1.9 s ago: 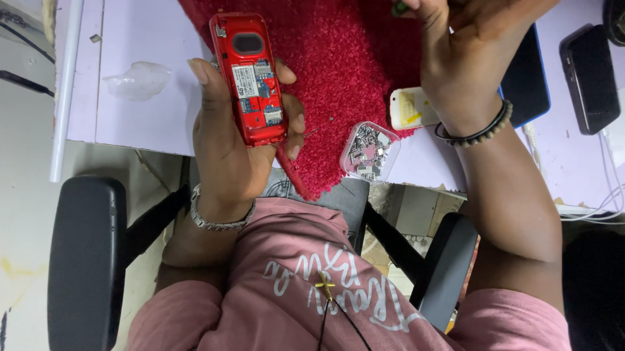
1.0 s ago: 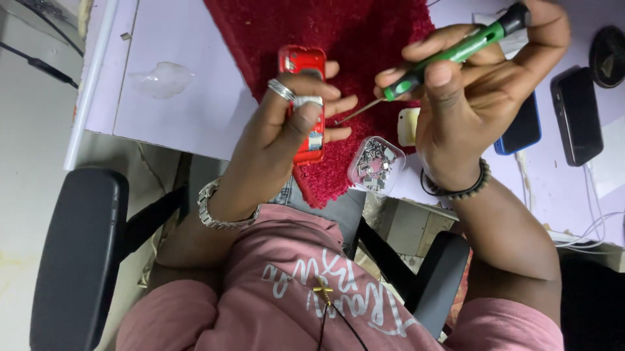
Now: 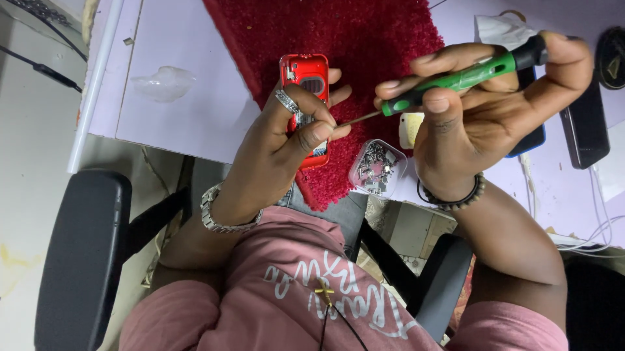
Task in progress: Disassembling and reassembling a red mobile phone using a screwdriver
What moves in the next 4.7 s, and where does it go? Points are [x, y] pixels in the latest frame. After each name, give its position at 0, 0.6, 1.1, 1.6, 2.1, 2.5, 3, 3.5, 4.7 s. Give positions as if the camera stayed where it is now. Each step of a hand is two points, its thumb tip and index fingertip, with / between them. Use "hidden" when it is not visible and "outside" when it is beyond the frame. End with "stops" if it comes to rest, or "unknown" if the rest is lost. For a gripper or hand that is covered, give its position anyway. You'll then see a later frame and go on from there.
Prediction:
red mobile phone: [307, 110] [307, 112] [307, 114] [310, 115] [296, 111] [294, 110] [296, 110] [297, 110] [306, 108]
green and black screwdriver: [447, 85] [446, 91] [447, 114] [442, 130] [391, 170] [377, 169] [357, 184] [334, 170] [338, 193]
left hand: [326, 126]/[330, 121] [326, 126]/[331, 121] [325, 126]/[332, 123] [321, 121]/[339, 112] [302, 115]/[325, 94] [299, 114]/[323, 94] [298, 115]/[322, 91] [299, 118]/[326, 99] [309, 111]/[279, 38]
right hand: [443, 88]/[542, 46] [438, 92]/[541, 62] [435, 114]/[552, 99] [426, 123]/[542, 128] [465, 165]/[365, 153] [445, 165]/[353, 151] [359, 188]/[350, 169] [330, 207]/[361, 174] [320, 210]/[360, 207]

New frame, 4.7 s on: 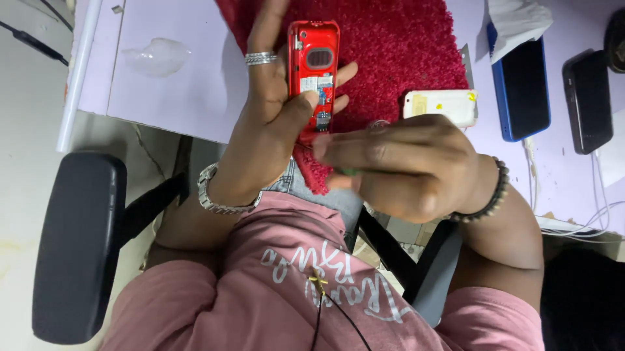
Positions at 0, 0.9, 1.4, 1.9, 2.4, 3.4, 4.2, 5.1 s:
red mobile phone: [312, 81] [310, 85] [306, 95] [305, 100] [298, 102] [301, 89] [337, 40] [292, 36]
green and black screwdriver: [347, 171] [353, 157] [429, 145] [427, 147] [410, 143] [446, 82] hidden [378, 124]
left hand: [316, 84]/[285, 3] [313, 93]/[318, 40] [328, 104]/[326, 54] [327, 111]/[324, 71] [321, 97]/[323, 90] [288, 67]/[306, 27] outside/[309, 6] outside
right hand: [328, 188]/[370, 185] [349, 173]/[384, 165] [485, 185]/[441, 134] [456, 162]/[437, 136] [427, 166]/[412, 130] [409, 104]/[409, 79] [436, 17]/[441, 17] [428, 148]/[438, 124]

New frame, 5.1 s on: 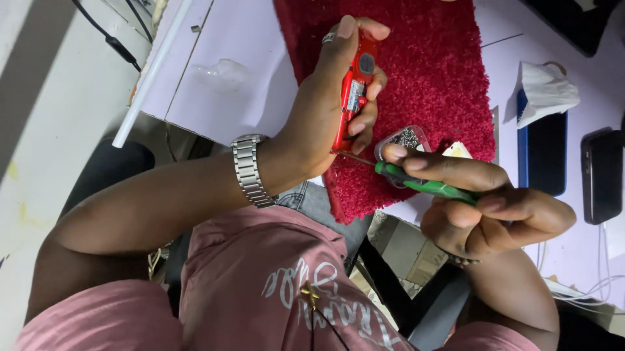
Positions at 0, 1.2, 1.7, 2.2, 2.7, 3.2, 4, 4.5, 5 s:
red mobile phone: [355, 92] [374, 109] [388, 88] stops
green and black screwdriver: [420, 182] outside [488, 141] [476, 149] [474, 145] [496, 145] [452, 157] [507, 124] [524, 104]
left hand: [346, 25]/[385, 41] [392, 44]/[406, 67] [398, 43]/[396, 76] [391, 45]/[398, 65] [396, 46]/[400, 63] [398, 46]/[397, 62] [394, 49]/[402, 65] [399, 46]/[399, 62] [401, 42]/[395, 62]
right hand: [467, 215]/[476, 192] [604, 114]/[587, 120] [470, 138]/[443, 137] [459, 140]/[438, 142] [456, 137]/[436, 135] [474, 134]/[445, 135] [451, 143]/[423, 139] [492, 116]/[468, 113] [498, 119]/[493, 95]

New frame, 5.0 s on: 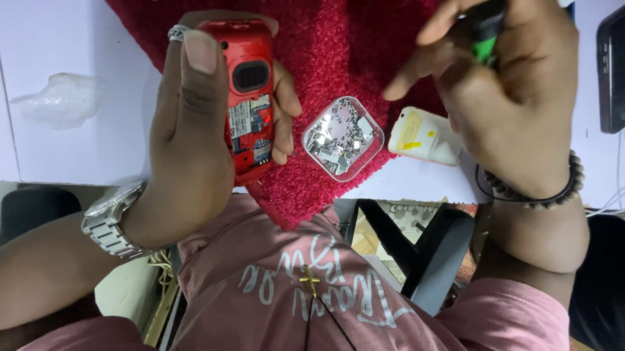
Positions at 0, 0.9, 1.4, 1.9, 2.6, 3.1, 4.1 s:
red mobile phone: [247, 101] [246, 102] [244, 101] [242, 101] [242, 102] [250, 109] [267, 131]
green and black screwdriver: [483, 44] [557, 105] [461, 71] [444, 79] [434, 89] [473, 78] [506, 82]
left hand: [195, 45]/[272, 32] [196, 41]/[271, 36] [195, 44]/[269, 44] [193, 43]/[266, 34] [192, 46]/[267, 31] [220, 59]/[246, 19] [298, 126]/[308, 134]
right hand: [450, 72]/[437, 39] [495, 94]/[500, 94] [551, 53]/outside [505, 48]/outside [486, 61]/[496, 22] [584, 53]/[473, 54] [535, 97]/outside

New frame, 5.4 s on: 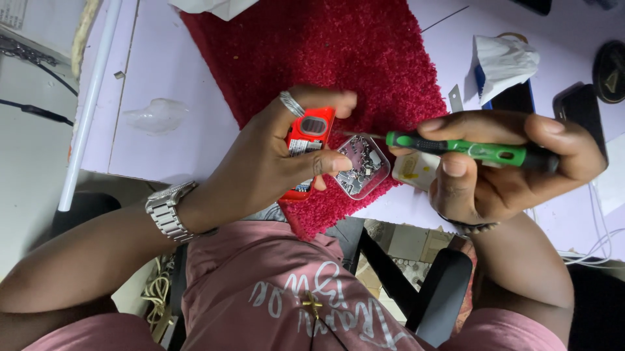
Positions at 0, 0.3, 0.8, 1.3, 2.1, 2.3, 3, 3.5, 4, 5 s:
red mobile phone: [307, 151] [310, 146] [309, 145] [311, 146] stops
green and black screwdriver: [457, 148] [466, 148] [459, 161] [450, 157] [419, 171] [419, 173] [419, 184] [409, 193] [402, 178] [397, 202]
left hand: [346, 163]/[348, 104] [338, 150]/[318, 63] [339, 155]/[329, 112] [339, 155]/[329, 111] [343, 158]/[333, 118] [337, 156]/[333, 115] [343, 168]/[338, 119] [336, 162]/[338, 116] stops
right hand: [469, 149]/[538, 133] [477, 154]/[552, 146] [471, 162]/[548, 155] [462, 159]/[531, 152] [416, 192]/[437, 179] [439, 191]/[415, 165] [406, 202]/[396, 143] [382, 194]/[383, 153] [407, 188]/[394, 118] [415, 225]/[377, 164]

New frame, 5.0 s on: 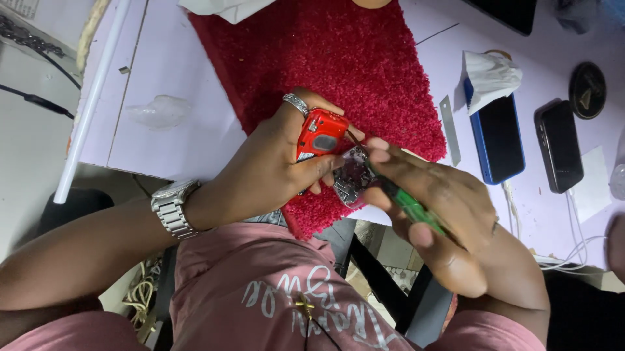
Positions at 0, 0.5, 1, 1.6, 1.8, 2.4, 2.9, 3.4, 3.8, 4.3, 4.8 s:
red mobile phone: [318, 146] [319, 148] [317, 145] [300, 149] [305, 154] [298, 152] [317, 135] [317, 139] [316, 137] [318, 137] [313, 130]
green and black screwdriver: [400, 197] [405, 179] [421, 164] [454, 81] [403, 73] [391, 87] [403, 94] [403, 94] [403, 94] hidden hidden
white phone back cover with yellow marks: [412, 176] [412, 176] [412, 176] [412, 176] [412, 176] [412, 176] [412, 176] [421, 176] [440, 156] [455, 98] [445, 103]
left hand: [342, 161]/[337, 119] [340, 163]/[341, 120] [339, 158]/[337, 117] [286, 98]/[326, 114] [282, 103]/[340, 117] [264, 112]/[335, 116] [325, 161]/[333, 102] [328, 145]/[337, 100] [328, 140]/[329, 100] [334, 140]/[330, 101] [325, 133]/[321, 90]
right hand: [416, 219]/[378, 165] [382, 198]/[403, 148] [438, 188]/[408, 122] [415, 91]/[455, 79] [390, 88]/[419, 35] [380, 95]/[390, 65] [426, 180]/[425, 146] [410, 181]/[429, 158] [440, 147]/[448, 133] [510, 69]/[419, 55] [423, 135]/[419, 58]

